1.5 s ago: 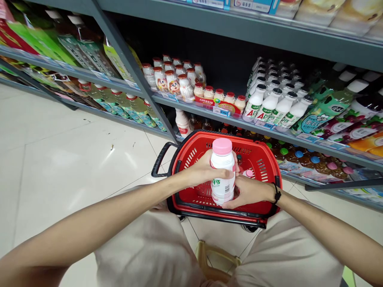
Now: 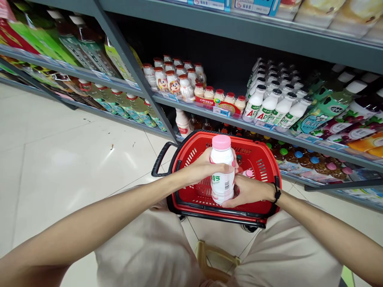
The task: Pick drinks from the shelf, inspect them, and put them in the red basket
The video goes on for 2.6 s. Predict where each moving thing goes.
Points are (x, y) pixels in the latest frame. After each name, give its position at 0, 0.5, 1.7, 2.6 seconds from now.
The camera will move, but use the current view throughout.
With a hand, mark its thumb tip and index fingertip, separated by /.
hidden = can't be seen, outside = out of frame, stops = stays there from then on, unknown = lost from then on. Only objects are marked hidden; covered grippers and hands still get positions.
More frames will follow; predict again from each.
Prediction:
white AD drink bottle with pink cap: (222, 171) (220, 167) (224, 146) (224, 141)
left hand: (236, 173)/(235, 160) (234, 159)/(231, 155) (208, 125)/(214, 128) (205, 121)/(209, 124)
right hand: (223, 208)/(216, 193) (222, 205)/(218, 194) (245, 152)/(225, 168) (248, 149)/(233, 167)

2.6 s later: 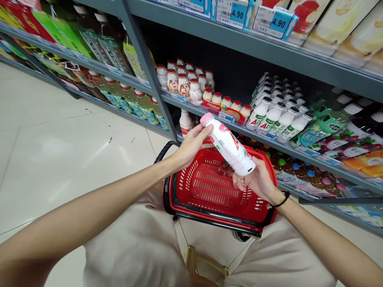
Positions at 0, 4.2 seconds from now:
white AD drink bottle with pink cap: (229, 146) (249, 190)
left hand: (214, 125)/(216, 128) (247, 144)/(244, 141)
right hand: (251, 156)/(235, 172) (245, 194)/(249, 197)

